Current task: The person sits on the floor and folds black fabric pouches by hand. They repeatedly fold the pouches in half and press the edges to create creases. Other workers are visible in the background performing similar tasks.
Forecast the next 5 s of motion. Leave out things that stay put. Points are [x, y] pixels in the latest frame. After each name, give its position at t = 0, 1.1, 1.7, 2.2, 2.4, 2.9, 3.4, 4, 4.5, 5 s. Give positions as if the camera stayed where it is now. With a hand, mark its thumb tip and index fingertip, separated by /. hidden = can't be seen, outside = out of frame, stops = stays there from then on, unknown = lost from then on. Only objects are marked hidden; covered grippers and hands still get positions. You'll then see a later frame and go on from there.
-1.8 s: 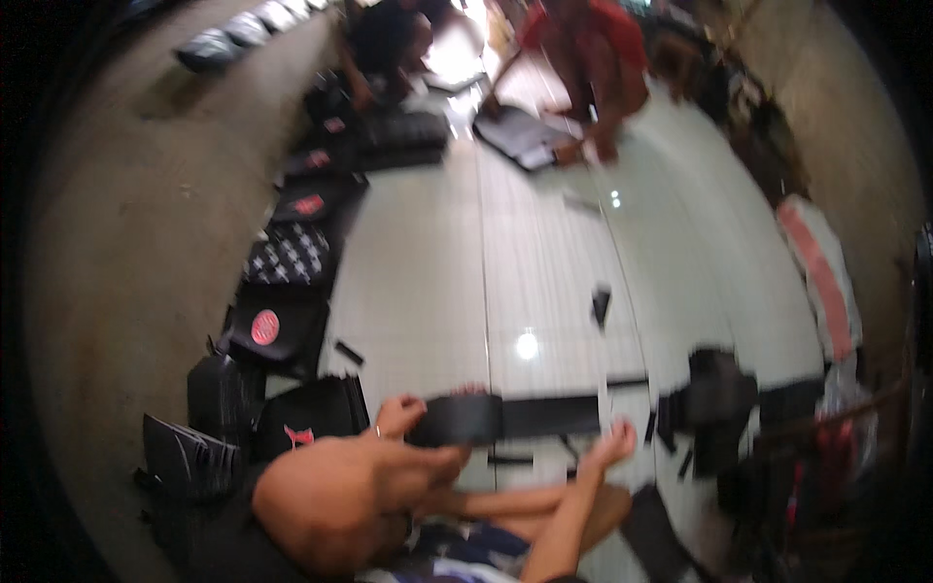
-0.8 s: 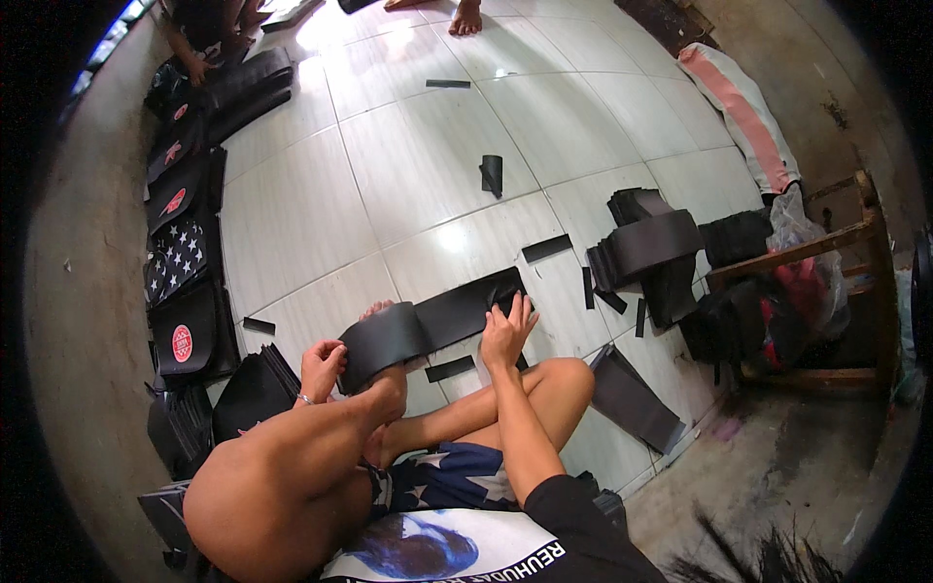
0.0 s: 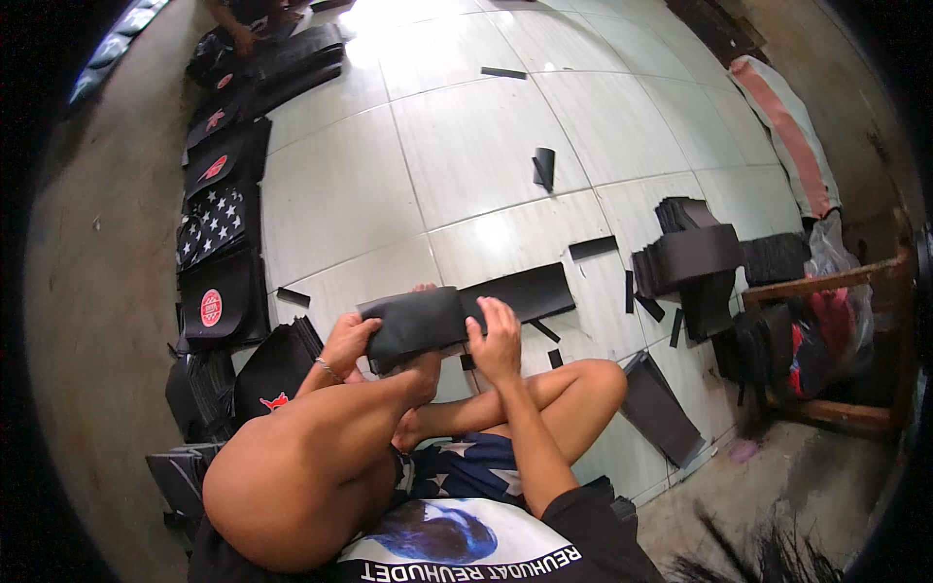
stack of black fabric strips: [430, 321] [421, 324] [413, 319] [428, 315] [409, 324] [398, 327] [409, 325] [402, 323] [403, 327] [422, 321]
left hand: [380, 321]/[389, 324] [384, 334]/[363, 335] [371, 325]/[377, 325] [383, 328]/[377, 318] [382, 327]/[376, 320] [371, 335]/[365, 326] [381, 333]/[373, 327] stops
right hand: [472, 322]/[481, 308] [434, 331]/[445, 308] [414, 333]/[430, 308] [392, 331]/[399, 319] [456, 301]/[454, 300] [409, 323]/[423, 302] [420, 326]/[419, 315] [401, 332]/[404, 320] [420, 321]/[433, 306] [530, 300]/[529, 296]

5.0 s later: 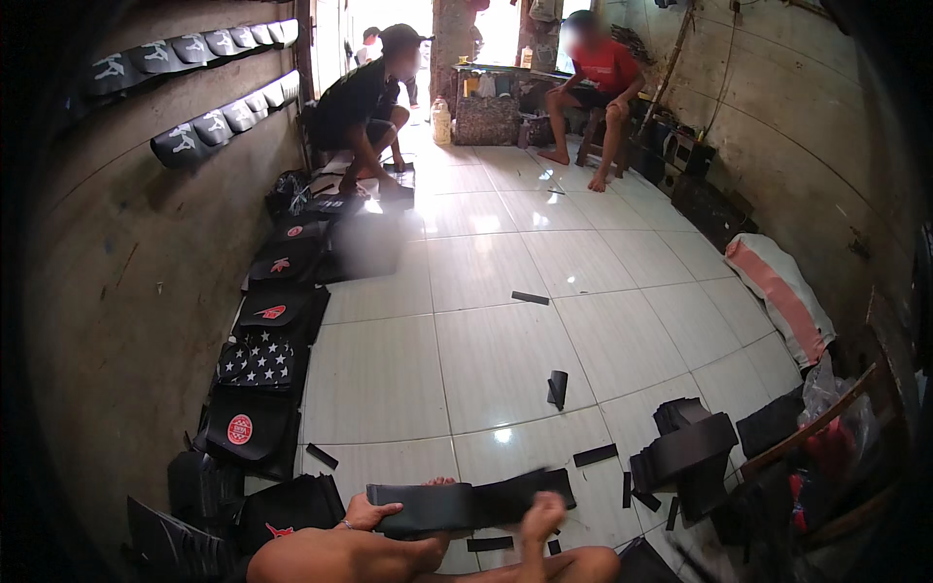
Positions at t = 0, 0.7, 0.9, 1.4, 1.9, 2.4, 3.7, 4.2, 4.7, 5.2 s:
right hand: [538, 500]/[538, 497] [507, 502]/[504, 498] [529, 496]/[537, 487] [477, 501]/[474, 499] [417, 509]/[424, 501] [473, 499]/[487, 487] [438, 503]/[438, 500] [430, 507]/[443, 497] [456, 498]/[452, 498] [453, 503]/[462, 495]

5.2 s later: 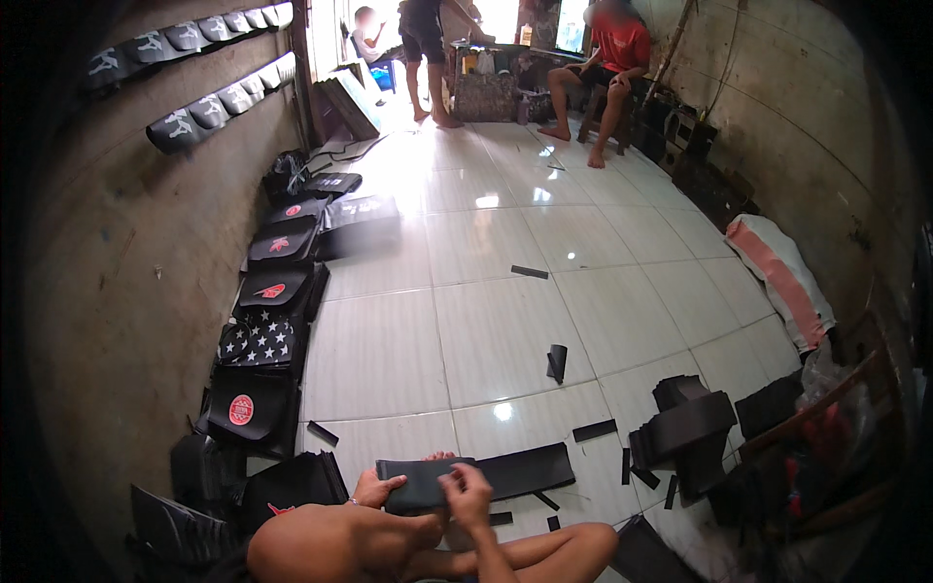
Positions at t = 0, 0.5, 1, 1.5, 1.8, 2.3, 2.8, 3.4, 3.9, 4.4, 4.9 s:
right hand: [451, 478]/[460, 470] [425, 483]/[428, 478] [545, 472]/[549, 468] [410, 488]/[420, 478] [456, 473]/[452, 473] [425, 482]/[435, 472] [456, 471]/[454, 472] [418, 486]/[427, 475] [545, 470]/[547, 470] [430, 483]/[432, 481] [444, 480]/[454, 469]

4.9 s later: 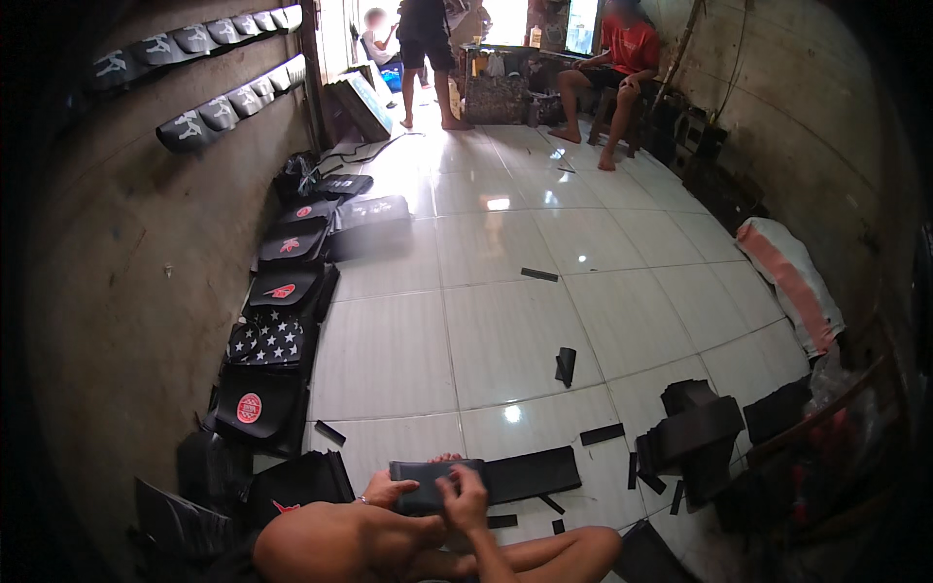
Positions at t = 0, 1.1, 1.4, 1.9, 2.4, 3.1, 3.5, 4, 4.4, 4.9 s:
right hand: [450, 482]/[460, 471] [428, 485]/[432, 481] [544, 476]/[547, 476] [436, 484]/[439, 481] [445, 481]/[456, 472] [492, 473]/[498, 467] [450, 478]/[452, 480] [436, 483]/[448, 475] [545, 467]/[553, 465] [427, 491]/[435, 483]

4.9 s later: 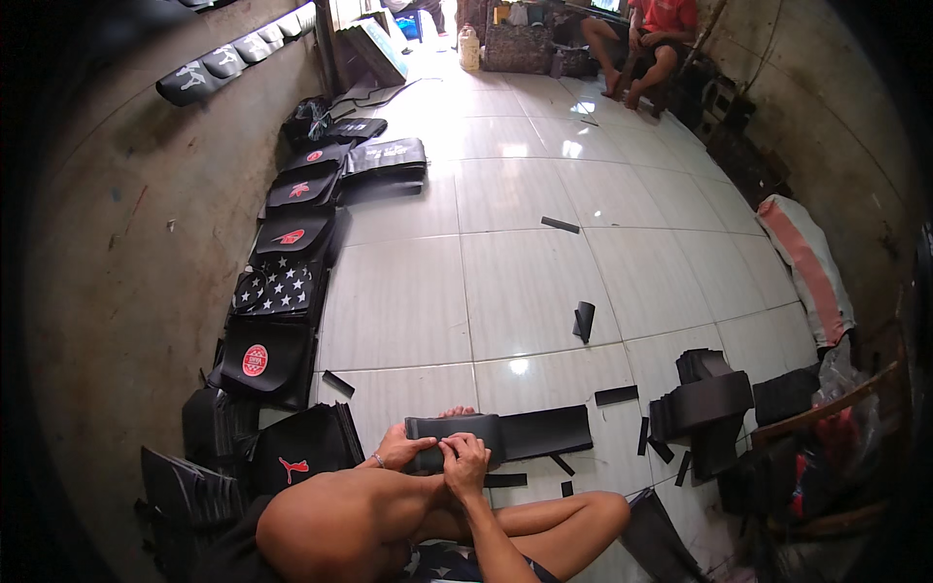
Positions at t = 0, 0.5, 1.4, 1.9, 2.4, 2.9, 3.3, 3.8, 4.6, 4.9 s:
right hand: [438, 447]/[447, 438] [435, 452]/[448, 436] [543, 436]/[559, 428] [491, 441]/[486, 445] [444, 449]/[452, 439] [495, 439]/[511, 426] [477, 438]/[474, 440] [443, 456]/[454, 442] [511, 428]/[519, 422] [447, 449]/[451, 442]

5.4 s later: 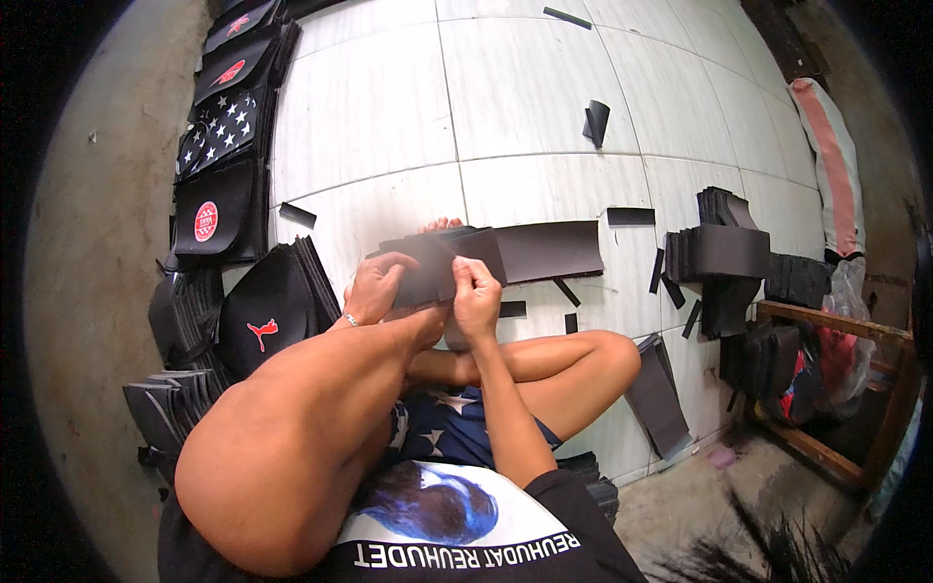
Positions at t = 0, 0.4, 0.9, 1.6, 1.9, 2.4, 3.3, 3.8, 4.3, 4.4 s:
left hand: [403, 263]/[411, 263] [426, 265]/[422, 266] [408, 253]/[416, 263] [420, 264]/[414, 250] [421, 258]/[427, 255] [412, 258]/[418, 265] [420, 267]/[419, 283] [408, 268]/[407, 283] [418, 267]/[429, 275] [416, 268]/[428, 276]
right hand: [457, 260]/[454, 259] [433, 276]/[437, 270] [475, 259]/[496, 237] [417, 287]/[438, 263] [420, 282]/[442, 263] [445, 270]/[449, 268] [434, 280]/[439, 275] [501, 261]/[500, 264] [530, 250]/[544, 245] [525, 258]/[546, 250]

